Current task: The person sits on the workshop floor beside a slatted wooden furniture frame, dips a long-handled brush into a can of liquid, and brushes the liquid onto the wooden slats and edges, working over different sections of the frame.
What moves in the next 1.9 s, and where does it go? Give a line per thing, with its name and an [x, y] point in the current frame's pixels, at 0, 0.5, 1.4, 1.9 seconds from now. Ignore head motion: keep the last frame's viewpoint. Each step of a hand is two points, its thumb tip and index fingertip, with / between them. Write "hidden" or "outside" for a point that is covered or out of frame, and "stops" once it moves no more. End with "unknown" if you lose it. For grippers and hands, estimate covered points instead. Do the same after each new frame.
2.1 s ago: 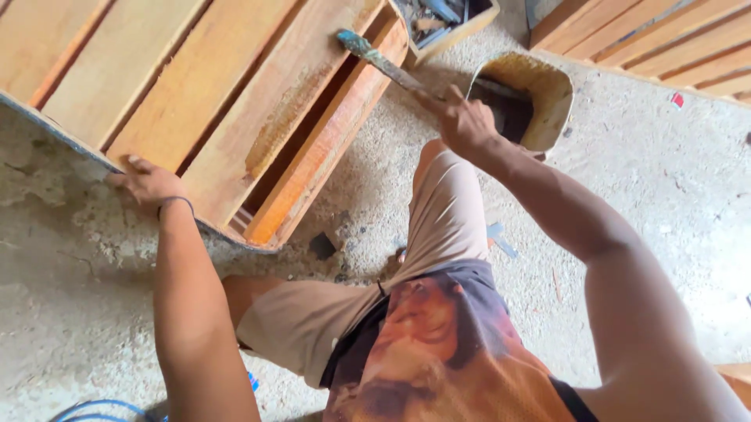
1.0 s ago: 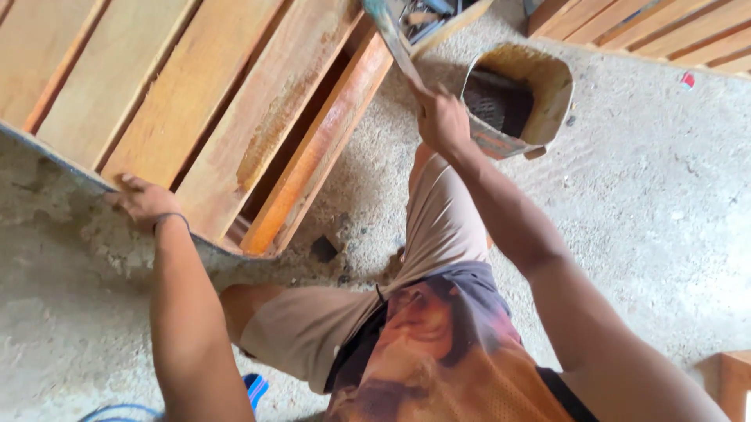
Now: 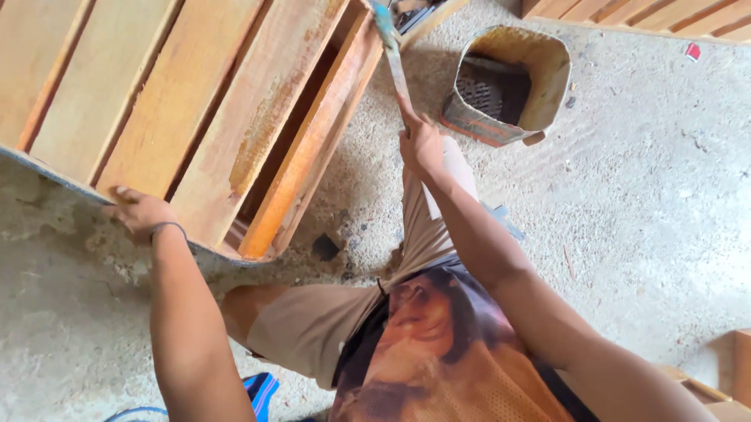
long-handled brush with blue-green tip: [400, 84] [386, 92] [395, 68] [333, 132]
left hand: [118, 187]/[102, 208] [117, 187]/[99, 208] [135, 206]/[123, 225] [147, 220]/[134, 237]
right hand: [409, 126]/[397, 89] [391, 126]/[383, 86] [410, 115]/[391, 101] [373, 167]/[345, 158]

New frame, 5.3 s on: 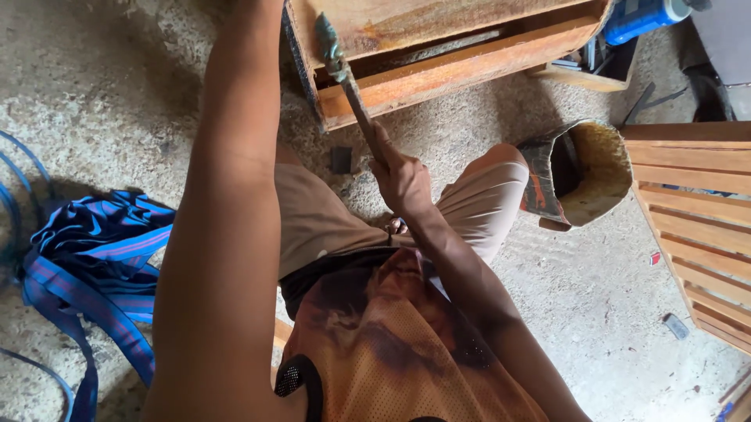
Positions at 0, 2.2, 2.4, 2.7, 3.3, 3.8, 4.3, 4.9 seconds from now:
long-handled brush with blue-green tip: [361, 115] [492, 89] [388, 119] [380, 157] [405, 146] [409, 152] [392, 72] [401, 90]
right hand: [376, 157]/[383, 122] [475, 128]/[478, 93] [398, 161]/[395, 128] [398, 196]/[371, 153] [419, 167]/[390, 150] [422, 172]/[416, 163] [397, 99]/[377, 66] [412, 119]/[400, 88]

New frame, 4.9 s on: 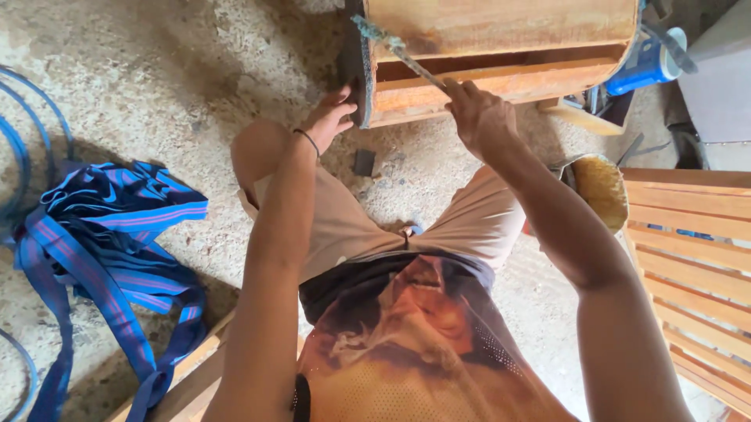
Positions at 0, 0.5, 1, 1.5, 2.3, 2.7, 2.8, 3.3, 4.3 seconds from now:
long-handled brush with blue-green tip: [437, 82] [444, 93] [438, 93] [454, 86] [617, 232] [593, 243] [592, 240] [567, 243] [562, 206]
open square metal can: [594, 193] [594, 193] [594, 193] [594, 193] [594, 193] [594, 193] [594, 193] [653, 249] [562, 187]
left hand: [351, 105]/[348, 87] [356, 108]/[352, 82] [354, 106]/[348, 82] [349, 105]/[347, 77] [345, 101]/[358, 91] [371, 91]/[385, 66] [375, 95]/[388, 70] [381, 86]/[398, 82] [372, 85]/[387, 90]
right hand: [444, 108]/[437, 78] [457, 96]/[454, 117] [436, 88]/[432, 112] [467, 109]/[457, 108] [604, 228]/[608, 226] [593, 252]/[597, 253] [609, 251]/[606, 248] [588, 271]/[591, 265] [541, 243]/[557, 230]

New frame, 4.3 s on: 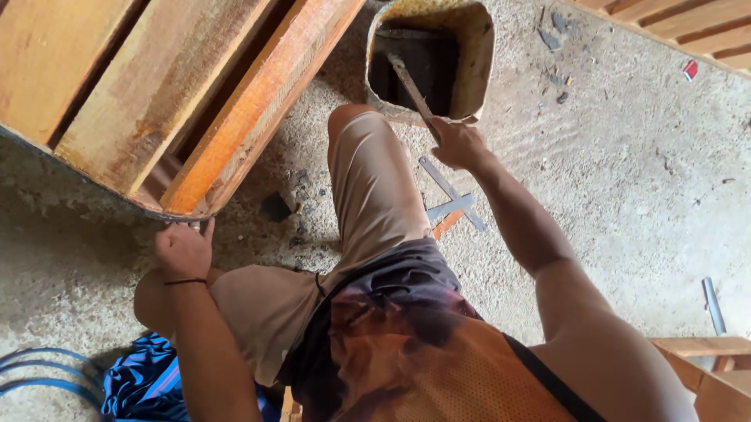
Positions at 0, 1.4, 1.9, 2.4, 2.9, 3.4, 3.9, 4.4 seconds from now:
long-handled brush with blue-green tip: [418, 100] [464, 141] [445, 130] [443, 136] [435, 138] [445, 136] [399, 89] [319, 57]
left hand: [168, 227]/[181, 216] [172, 224]/[170, 193] [167, 232]/[163, 203] [169, 231]/[166, 201] [169, 228]/[166, 199] [169, 230]/[167, 203] [168, 236]/[171, 210] [183, 225]/[179, 207]
right hand: [431, 153]/[436, 123] [470, 195]/[464, 183] [449, 173]/[449, 163] [444, 172]/[436, 162] [438, 172]/[429, 166] [451, 162]/[436, 157] [413, 115]/[396, 122] [329, 83]/[339, 82]

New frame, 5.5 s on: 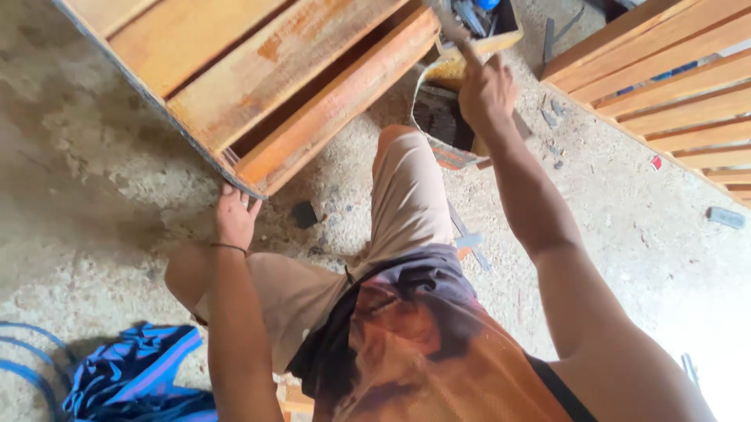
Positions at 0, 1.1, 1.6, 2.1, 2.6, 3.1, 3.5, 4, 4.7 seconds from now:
long-handled brush with blue-green tip: [469, 56] [470, 55] [483, 38] [428, 83] [420, 73] [471, 42] [459, 50] [421, 65] [465, 44]
right hand: [474, 70]/[463, 44] [476, 59]/[468, 37] [476, 53]/[473, 37] [457, 91]/[456, 79] [447, 103]/[451, 97] [470, 66]/[475, 66] [456, 74]/[462, 77] [438, 70]/[448, 72] [468, 50]/[460, 28]

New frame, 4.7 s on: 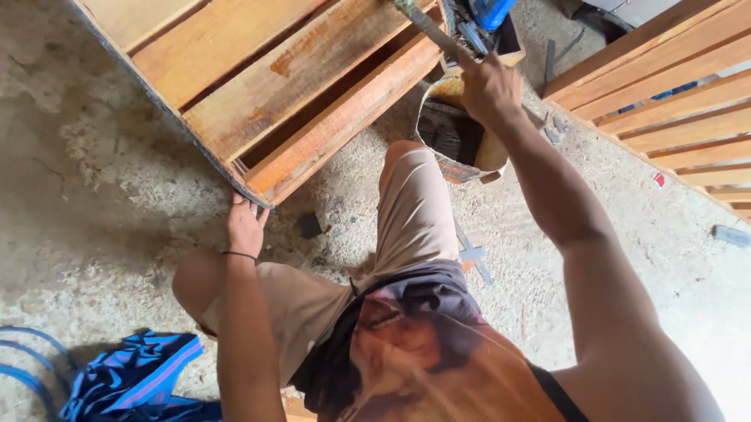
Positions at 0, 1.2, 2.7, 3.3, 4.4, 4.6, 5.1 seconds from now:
long-handled brush with blue-green tip: [464, 59] [362, 113] [368, 125] [324, 171] [346, 121] [300, 184] [307, 197]
left hand: [242, 198]/[240, 176] [252, 206]/[250, 186] [254, 212]/[251, 189] [255, 213]/[253, 192] [248, 217]/[243, 191] [254, 213]/[251, 192] [254, 215]/[253, 194]
right hand: [467, 64]/[459, 44] [398, 122]/[386, 106] [404, 160]/[392, 136] [345, 184]/[334, 191] [352, 132]/[335, 135] [325, 178]/[322, 199] [333, 197]/[319, 201]

